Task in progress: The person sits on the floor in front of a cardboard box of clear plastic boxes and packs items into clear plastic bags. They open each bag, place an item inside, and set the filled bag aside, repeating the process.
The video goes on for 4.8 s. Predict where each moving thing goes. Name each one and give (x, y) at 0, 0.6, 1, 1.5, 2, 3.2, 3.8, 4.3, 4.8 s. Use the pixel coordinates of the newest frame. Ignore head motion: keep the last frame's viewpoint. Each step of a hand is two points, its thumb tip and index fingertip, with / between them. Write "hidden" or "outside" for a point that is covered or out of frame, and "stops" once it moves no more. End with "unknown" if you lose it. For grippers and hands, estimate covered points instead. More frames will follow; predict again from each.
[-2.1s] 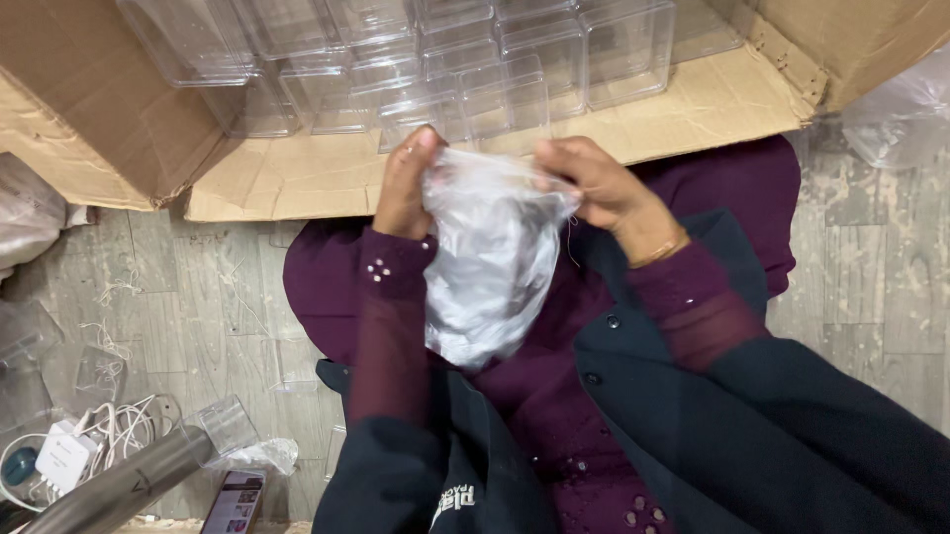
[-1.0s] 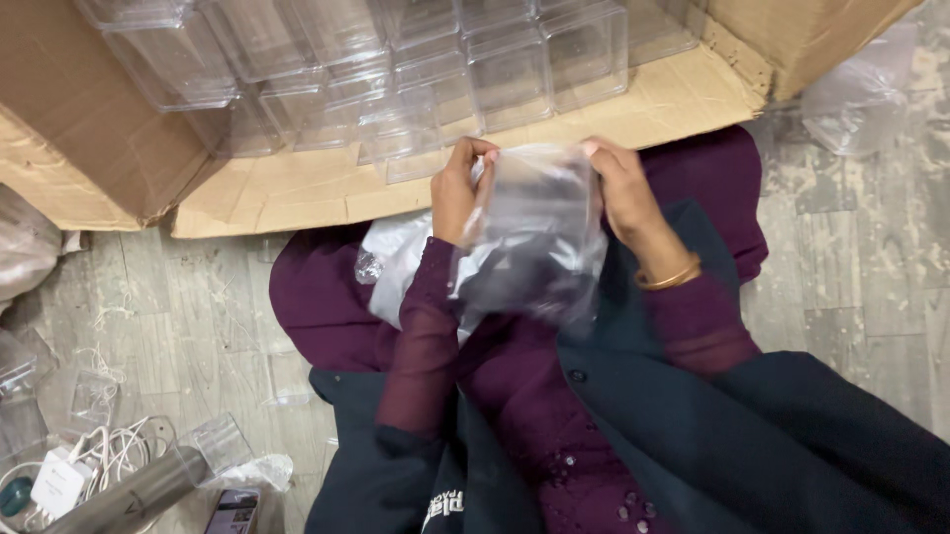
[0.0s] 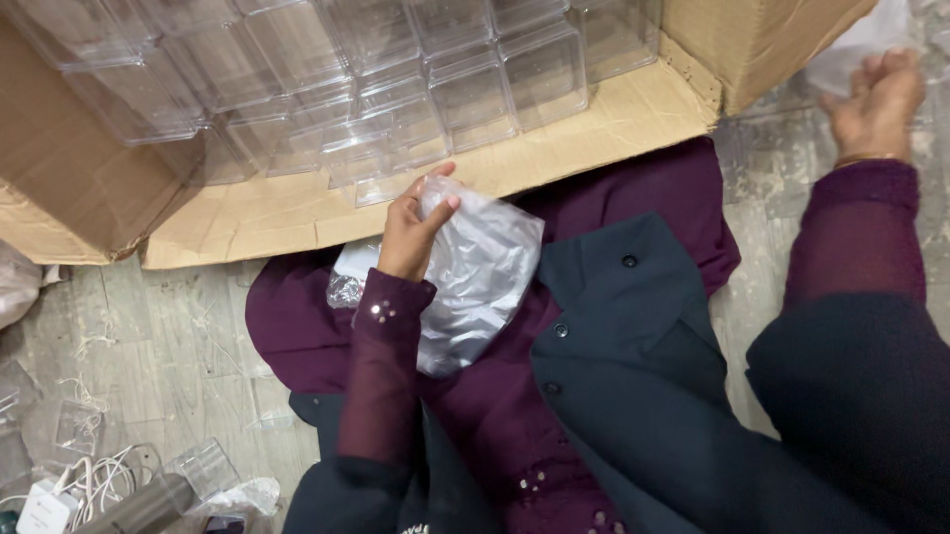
clear plastic bag: (861, 44) (850, 64) (850, 64) (850, 64) (850, 64) hidden hidden hidden hidden
clear plastic bag: hidden (488, 272) (493, 269) (468, 271) (428, 212) (763, 187) hidden hidden hidden
clear plastic box: hidden hidden hidden hidden (412, 178) (752, 194) hidden hidden hidden
clear plastic bag: hidden hidden hidden hidden hidden hidden hidden (502, 276) (514, 218)
bunch of thin clear plastic bags: (475, 274) (471, 302) (485, 299) (459, 304) (430, 288) (481, 282) (492, 280) (492, 301) (465, 287)
left hand: (459, 203)/(453, 167) (475, 205)/(478, 182) (478, 192)/(469, 190) (385, 189)/(396, 211) (349, 166)/(342, 158) (442, 175)/(436, 146) (448, 174)/(474, 172) (481, 201)/(484, 200) (461, 135)/(461, 149)
right hand: (918, 27)/(884, 29) (502, 192)/(504, 182) (505, 195)/(502, 188) (505, 177)/(505, 202) (448, 139)/(418, 113) (821, 178)/(800, 164) (611, 168)/(633, 122) (523, 193)/(524, 188) (608, 124)/(595, 131)

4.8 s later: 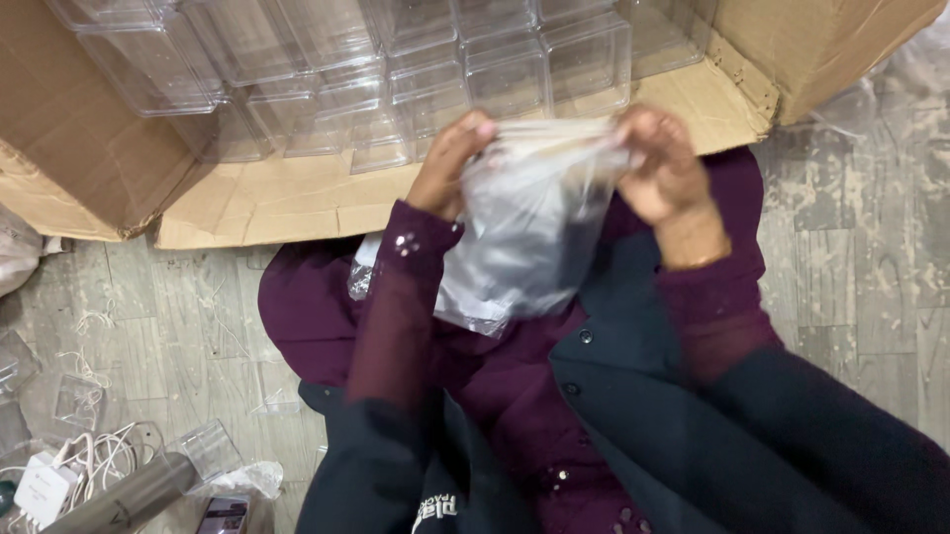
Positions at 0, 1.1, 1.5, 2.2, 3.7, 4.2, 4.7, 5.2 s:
clear plastic bag: (537, 215) (609, 125) (621, 220) (817, 222) hidden hidden hidden hidden
clear plastic box: (589, 67) (611, 111) (616, 232) (816, 224) hidden hidden hidden hidden
clear plastic bag: hidden hidden hidden hidden (515, 150) (551, 193) (560, 251) (839, 190)
clear plastic box: (508, 80) (508, 80) (508, 80) (508, 80) (508, 80) (550, 191) (569, 242) (836, 195)
bunch of thin clear plastic bags: (482, 282) (547, 248) (525, 288) (543, 259) (475, 264) (489, 260) (499, 295) (527, 274)
left hand: (489, 126)/(486, 139) (555, 80)/(553, 58) (558, 156)/(549, 157) (509, 135)/(537, 148) (462, 103)/(444, 89) (486, 148)/(493, 126) (537, 157)/(531, 166) (518, 145)/(533, 137)
right hand: (644, 123)/(629, 130) (676, 70)/(667, 45) (655, 157)/(652, 152) (920, 235)/(868, 208) (548, 57)/(542, 50) (623, 138)/(615, 107) (632, 169)/(605, 180) (926, 203)/(910, 190)

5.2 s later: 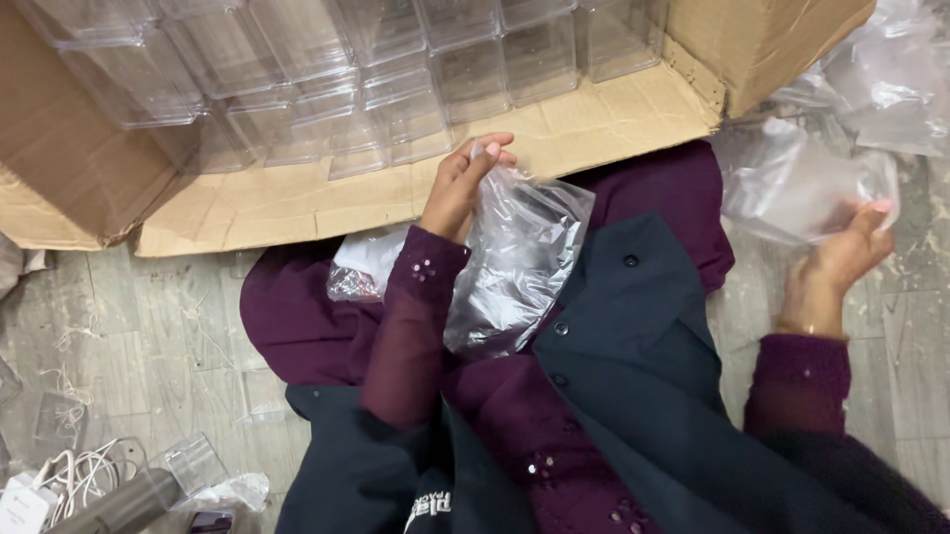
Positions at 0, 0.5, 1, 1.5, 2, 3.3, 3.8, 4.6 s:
clear plastic bag: (805, 185) (820, 117) (820, 117) (820, 117) (820, 117) (820, 117) hidden hidden
clear plastic box: (802, 190) (822, 104) (822, 104) (822, 104) (822, 104) (822, 104) hidden hidden
clear plastic bag: (520, 260) (526, 258) (506, 266) (478, 270) (461, 171) (719, 232) (862, 92) hidden
clear plastic box: (405, 116) (405, 116) (405, 116) (405, 116) (405, 116) (717, 243) (869, 87) hidden
bunch of thin clear plastic bags: (508, 274) (511, 278) (493, 297) (467, 308) (440, 276) hidden hidden hidden
left hand: (493, 150)/(508, 142) (491, 150)/(523, 161) (485, 175)/(498, 179) (417, 175)/(437, 191) (385, 131)/(382, 106) (519, 151)/(512, 157) (504, 170)/(497, 179) (453, 146)/(459, 120)
right hand: (885, 194)/(871, 183) (623, 163)/(634, 125) (528, 160)/(521, 155) (490, 169)/(487, 171) (466, 90)/(444, 73) (792, 241)/(742, 183) (844, 106)/(885, 92) (502, 189)/(502, 178)

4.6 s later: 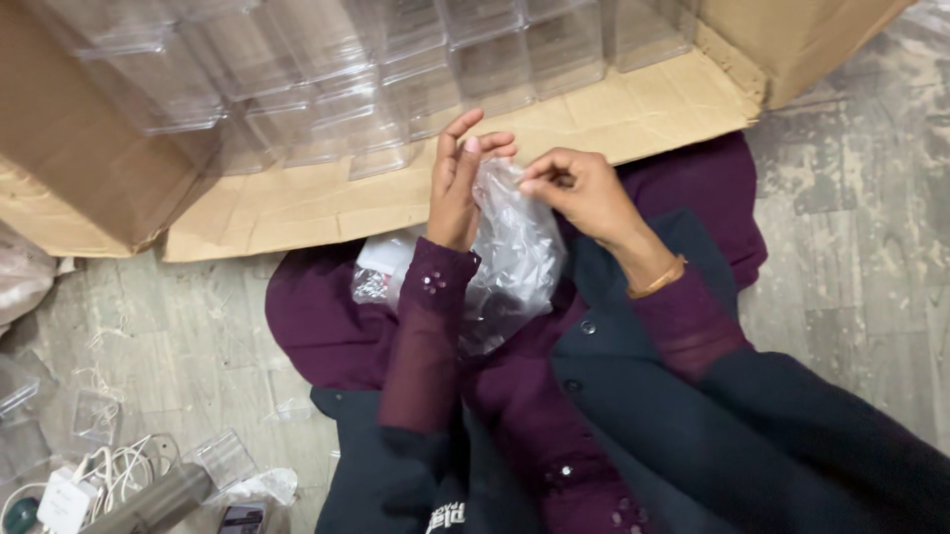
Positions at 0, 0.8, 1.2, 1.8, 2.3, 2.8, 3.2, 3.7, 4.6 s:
clear plastic bag: (515, 252) (509, 269) (498, 271) (416, 177) (491, 242) (483, 293) (864, 154) hidden hidden
clear plastic box: (374, 144) (374, 144) (374, 144) (374, 144) (483, 248) (484, 302) (864, 154) hidden hidden
clear plastic bag: hidden hidden hidden hidden hidden hidden (481, 206) (357, 225) (365, 239)
clear plastic box: (292, 126) (292, 126) (292, 126) (292, 126) (292, 126) (292, 126) (292, 126) (299, 129) (338, 144)
left hand: (473, 142)/(478, 114) (489, 180)/(487, 172) (465, 184)/(478, 177) (347, 153)/(334, 141) (410, 211)/(416, 202) (449, 160)/(455, 158) (451, 155)/(456, 129) (303, 150)/(271, 137) (342, 162)/(312, 144)
right hand: (523, 184)/(523, 173) (526, 184)/(521, 176) (497, 176)/(489, 168) (424, 104)/(400, 90) (504, 183)/(496, 170) (498, 232)/(476, 241) (945, 137)/(920, 133) unknown

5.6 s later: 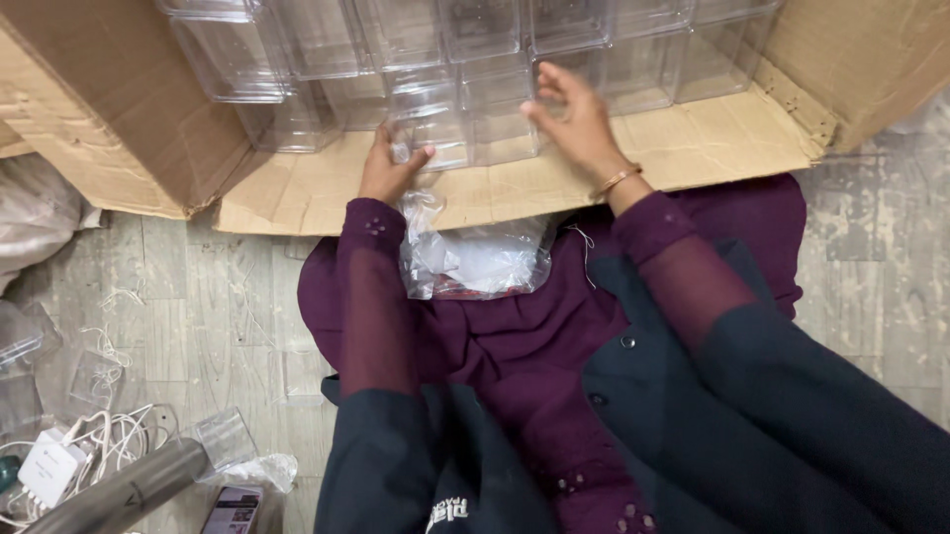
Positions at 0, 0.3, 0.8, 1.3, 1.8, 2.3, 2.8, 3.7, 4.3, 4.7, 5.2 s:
clear plastic bag: (419, 223) (422, 224) (421, 213) (422, 213) (423, 204) (465, 196) (514, 217) (611, 172) (629, 219) (679, 245) (880, 165)
clear plastic box: (715, 59) (715, 59) (721, 69) (606, 93) (584, 92) (580, 88) (580, 88) (600, 139) (627, 201) (683, 275) (883, 163)
left hand: (431, 148)/(400, 115) (436, 151)/(405, 123) (431, 146)/(398, 114) (440, 149)/(413, 121) (399, 130)/(358, 85) (439, 132)/(422, 80) (491, 123)/(500, 122) (542, 108)/(543, 91) (563, 141)/(562, 139) (580, 135)/(573, 128) (478, 282)/(489, 242)
right hand: (538, 104)/(555, 61) (688, 50)/(708, 28) (699, 44)/(774, 13) (620, 94)/(659, 55) (620, 65)/(645, 38) (566, 112)/(562, 80) (530, 134)/(531, 132) (657, 107)/(636, 77) (662, 154)/(638, 149) (746, 202)/(713, 185) (931, 198)/(924, 191)

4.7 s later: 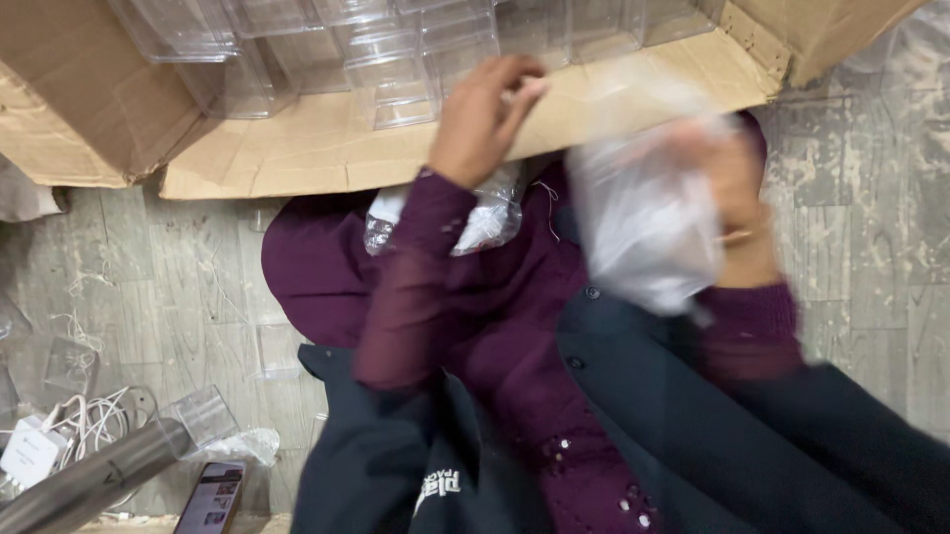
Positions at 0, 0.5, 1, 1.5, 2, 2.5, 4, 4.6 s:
clear plastic bag: (649, 200) (852, 114) hidden hidden hidden hidden hidden hidden
clear plastic box: (653, 230) (855, 111) hidden hidden hidden hidden hidden hidden
packet of white plastic bags: (445, 215) (447, 210) (413, 202) (427, 281) (433, 288) (404, 274) (388, 321) (407, 360)
left hand: (540, 87)/(533, 81) (454, 251)/(463, 209) (294, 232)/(319, 186) (414, 383)/(414, 312) (402, 241)/(385, 225) (363, 221)/(344, 190) (340, 244)/(336, 218) (369, 164)/(380, 155)
right hand: (711, 151)/(681, 137) (901, 144)/(896, 138) (832, 87)/(835, 67) (662, 108)/(652, 100) (490, 198)/(476, 190) (399, 176)/(390, 163) unknown

